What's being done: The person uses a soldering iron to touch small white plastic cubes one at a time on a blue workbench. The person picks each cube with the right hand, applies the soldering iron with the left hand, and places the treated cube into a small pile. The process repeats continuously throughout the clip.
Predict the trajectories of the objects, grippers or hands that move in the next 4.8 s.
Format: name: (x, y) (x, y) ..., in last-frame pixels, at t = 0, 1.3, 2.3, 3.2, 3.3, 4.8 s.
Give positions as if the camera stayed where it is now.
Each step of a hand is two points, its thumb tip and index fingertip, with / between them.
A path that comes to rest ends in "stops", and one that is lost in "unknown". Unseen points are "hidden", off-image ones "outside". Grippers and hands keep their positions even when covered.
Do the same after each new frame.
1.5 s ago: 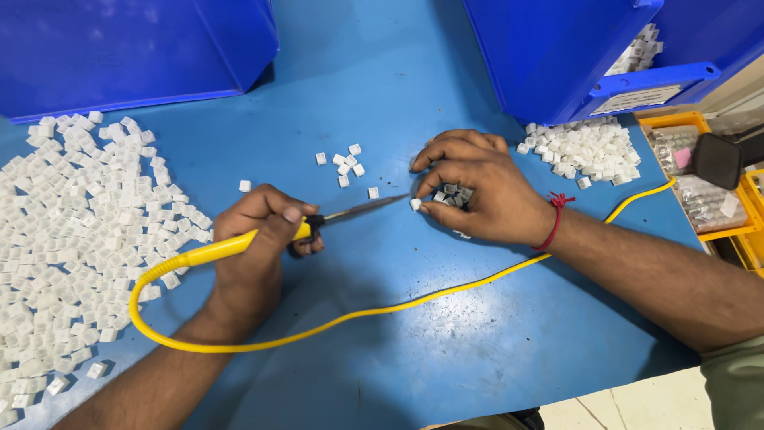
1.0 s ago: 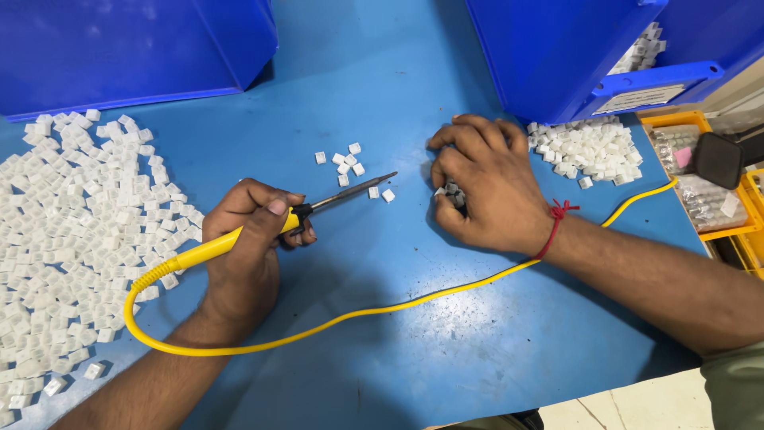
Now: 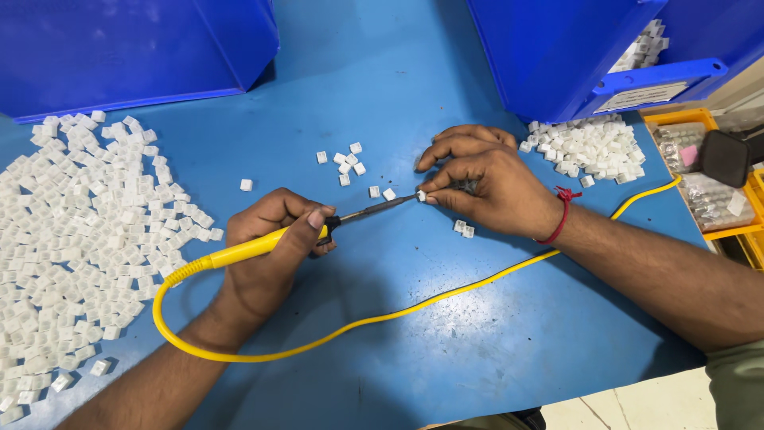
yellow soldering iron: (308, 231) (300, 228) (283, 215) (284, 217) (285, 217) (305, 235)
small white plastic cube: (421, 196) (419, 196) (406, 192) (393, 161) stops
left hand: (319, 216)/(327, 220) (302, 209)/(314, 217) (276, 198)/(293, 200) (276, 200)/(295, 200) (278, 200)/(297, 201) (306, 215)/(318, 226)

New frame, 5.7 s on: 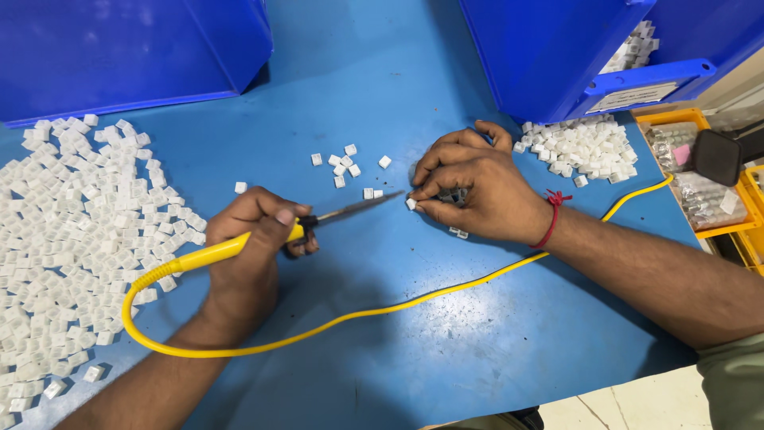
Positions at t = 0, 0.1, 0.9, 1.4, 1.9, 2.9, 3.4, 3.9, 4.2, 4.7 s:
yellow soldering iron: (286, 232) (279, 226) (286, 235) (296, 237) (285, 229) (275, 218) (293, 238) (297, 241) (282, 230) (281, 226)
small white plastic cube: (412, 204) (410, 204) (411, 202) (413, 203) (410, 201) (386, 178) stops
left hand: (285, 212)/(301, 219) (275, 209)/(293, 214) (284, 216)/(299, 225) (297, 217)/(311, 225) (282, 210)/(297, 218) (267, 201)/(286, 206) (293, 216)/(306, 226) (298, 220)/(310, 231) (279, 211)/(295, 219) (275, 208)/(293, 215)
right hand: (417, 213)/(420, 207) (416, 216)/(423, 202) (420, 211)/(419, 208) (421, 213)/(423, 209) (421, 213)/(417, 200) (420, 215)/(406, 198) (421, 215)/(424, 213) (423, 214)/(423, 214) (418, 216)/(425, 206) (416, 219)/(415, 204)

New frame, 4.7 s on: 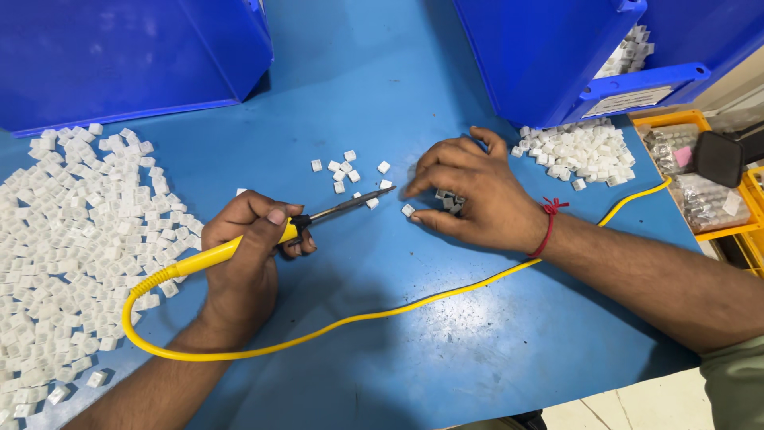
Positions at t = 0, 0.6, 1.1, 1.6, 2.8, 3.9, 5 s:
yellow soldering iron: (282, 232) (293, 242) (287, 240) (275, 229) (299, 244) (283, 230) (298, 243)
small white plastic cube: (408, 210) (409, 208) (408, 210) (372, 192) stops
left hand: (275, 214)/(294, 221) (295, 220)/(307, 233) (283, 219)/(297, 228) (268, 212)/(286, 216) (300, 224)/(312, 232) (279, 214)/(295, 220) (298, 220)/(310, 232)
right hand: (416, 223)/(415, 208) (419, 219)/(420, 216) (417, 223)/(415, 208) (444, 203)/(432, 176) (424, 216)/(428, 214) (418, 222)/(423, 211) (423, 217)/(420, 210)

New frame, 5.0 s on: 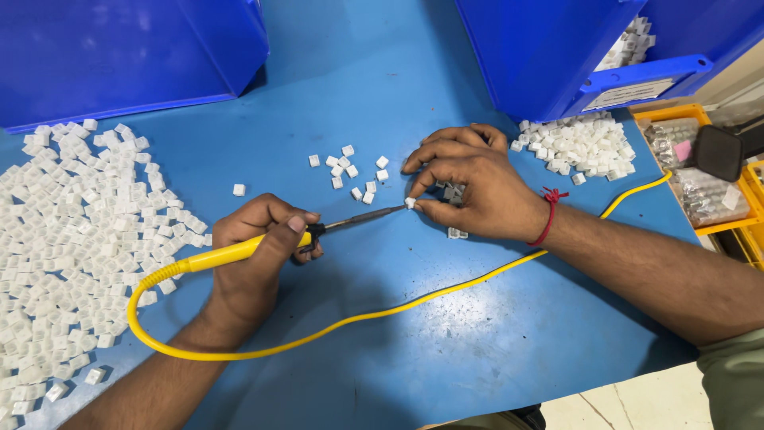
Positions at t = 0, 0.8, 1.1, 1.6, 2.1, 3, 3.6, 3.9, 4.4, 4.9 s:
yellow soldering iron: (295, 239) (276, 227) (279, 231) (287, 241) (295, 242) (278, 230) (277, 228) (283, 235) stops
small white plastic cube: (411, 203) (375, 192) stops
left hand: (295, 216)/(307, 228) (268, 209)/(287, 214) (273, 214)/(290, 218) (286, 221)/(300, 228) (297, 224)/(311, 229) (274, 212)/(291, 217) (272, 212)/(289, 216) (281, 215)/(295, 225) (291, 220)/(306, 229) (284, 217)/(300, 225)
right hand: (421, 212)/(418, 205) (434, 194)/(431, 179) (415, 223)/(409, 204) (419, 216)/(418, 209) (421, 215)/(423, 209) (419, 212)/(413, 205) (412, 228)/(417, 208) (418, 216)/(414, 209) stops

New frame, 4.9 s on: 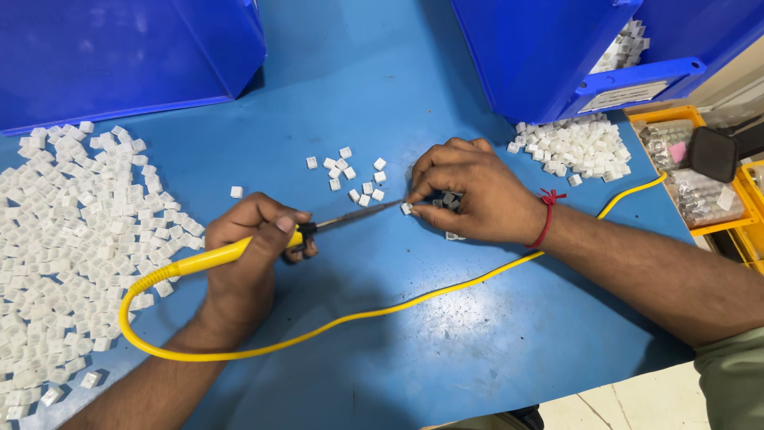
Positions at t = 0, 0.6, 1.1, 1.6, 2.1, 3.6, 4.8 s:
yellow soldering iron: (286, 239) (275, 228) (278, 231) (300, 244) (301, 244) (295, 239) (282, 232)
small white plastic cube: (407, 208) (382, 194) stops
small white plastic cube: hidden hidden (413, 203) (415, 204) (412, 204) (411, 203) (391, 196)
left hand: (284, 219)/(300, 226) (268, 212)/(286, 216) (273, 214)/(291, 218) (304, 227)/(315, 228) (307, 229)/(317, 229) (300, 221)/(310, 225) (280, 213)/(297, 217)
right hand: (417, 217)/(417, 208) (445, 214)/(435, 189) (421, 214)/(411, 204) (425, 210)/(424, 207) (425, 211)/(421, 207) (421, 210)/(417, 202) (423, 215)/(411, 175)

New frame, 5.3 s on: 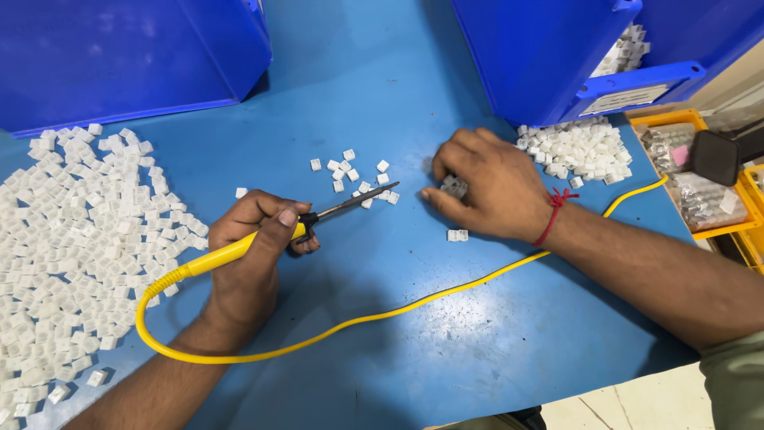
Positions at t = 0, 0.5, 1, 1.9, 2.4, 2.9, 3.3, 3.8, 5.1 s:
left hand: (287, 214)/(303, 216) (284, 210)/(301, 213) (285, 212)/(302, 212) (283, 211)/(300, 213) (277, 211)/(294, 213) (296, 218)/(308, 230) (299, 219)/(312, 229) (283, 211)/(300, 215) (295, 219)/(309, 230)
right hand: (427, 198)/(443, 178) (419, 238)/(425, 187) (429, 211)/(420, 198) (416, 213)/(412, 196) (420, 214)/(408, 198) (420, 212)/(412, 200) (420, 212)/(412, 200) (416, 217)/(417, 195) (420, 210)/(416, 200)

